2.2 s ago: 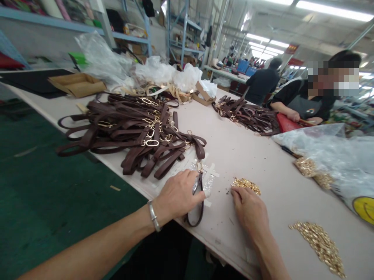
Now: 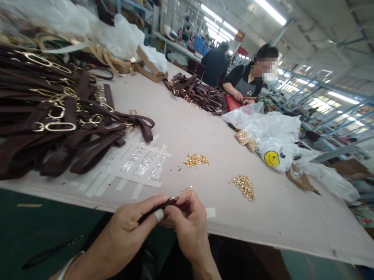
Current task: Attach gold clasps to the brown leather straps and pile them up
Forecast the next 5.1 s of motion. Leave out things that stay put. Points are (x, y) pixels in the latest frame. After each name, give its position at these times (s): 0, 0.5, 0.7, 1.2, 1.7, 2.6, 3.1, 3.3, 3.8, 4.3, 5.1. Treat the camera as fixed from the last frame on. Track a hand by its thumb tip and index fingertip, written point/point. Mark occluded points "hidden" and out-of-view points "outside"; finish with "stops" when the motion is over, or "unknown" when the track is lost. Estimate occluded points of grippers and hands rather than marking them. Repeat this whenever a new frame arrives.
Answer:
brown leather strap with gold clasp: (164, 206) (163, 202) (162, 200) (166, 199) (166, 201) (180, 221) hidden hidden hidden hidden hidden
brown leather strap with gold clasp: hidden hidden hidden hidden hidden hidden hidden (120, 130) (113, 123) (119, 166) (158, 193)
right hand: (167, 208)/(175, 208) (231, 182)/(228, 179) (230, 181)/(227, 179) (182, 205)/(183, 202) (175, 208)/(176, 206) unknown

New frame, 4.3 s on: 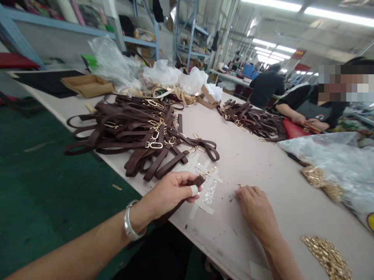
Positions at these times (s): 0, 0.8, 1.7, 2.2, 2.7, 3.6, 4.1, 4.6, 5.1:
brown leather strap with gold clasp: (193, 185) (219, 222) (222, 225) (223, 227) (223, 227) (240, 267) hidden hidden hidden
brown leather strap with gold clasp: (172, 164) (172, 164) (172, 164) (172, 164) (172, 164) (172, 164) (172, 164) (184, 157) (187, 163)
left hand: (202, 191)/(205, 186) (219, 234)/(236, 224) unknown
right hand: (241, 194)/(238, 197) (227, 232)/(224, 231) (312, 241)/(305, 231) (303, 234)/(297, 226) (233, 237)/(234, 231) unknown

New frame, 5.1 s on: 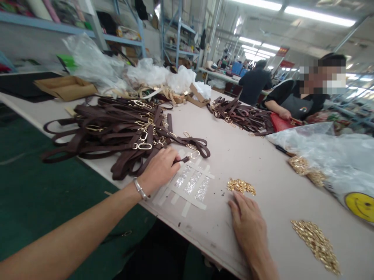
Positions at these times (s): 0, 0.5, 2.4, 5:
brown leather strap with gold clasp: (177, 162) (209, 211) (211, 217) hidden
left hand: (177, 162)/(179, 163) (208, 214)/(213, 202) (212, 222)/(220, 211) unknown
right hand: (232, 203)/(232, 194) (217, 220)/(216, 217) (298, 220)/(291, 212) unknown

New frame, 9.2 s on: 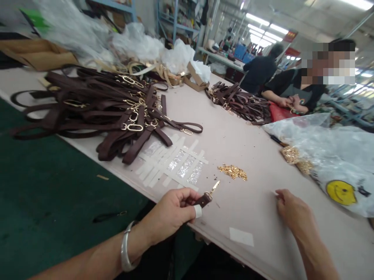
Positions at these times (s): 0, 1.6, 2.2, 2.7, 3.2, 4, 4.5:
brown leather strap with gold clasp: (202, 201) (213, 226) hidden hidden hidden hidden hidden
brown leather strap with gold clasp: (111, 142) (111, 142) (111, 142) (114, 135) (155, 165) (198, 205) (199, 209)
left hand: (204, 211)/(207, 205) (213, 236)/(216, 234) (162, 137)/(160, 130) (150, 137)/(153, 134) (161, 174)/(168, 161) (202, 215)/(215, 206) (196, 215)/(208, 206)

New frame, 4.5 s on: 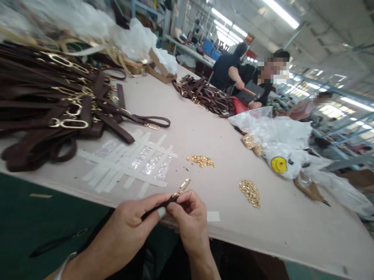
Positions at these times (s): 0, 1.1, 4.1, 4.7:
brown leather strap with gold clasp: hidden hidden (38, 123) (117, 172)
right hand: (171, 206)/(178, 207) (242, 184)/(238, 181) unknown

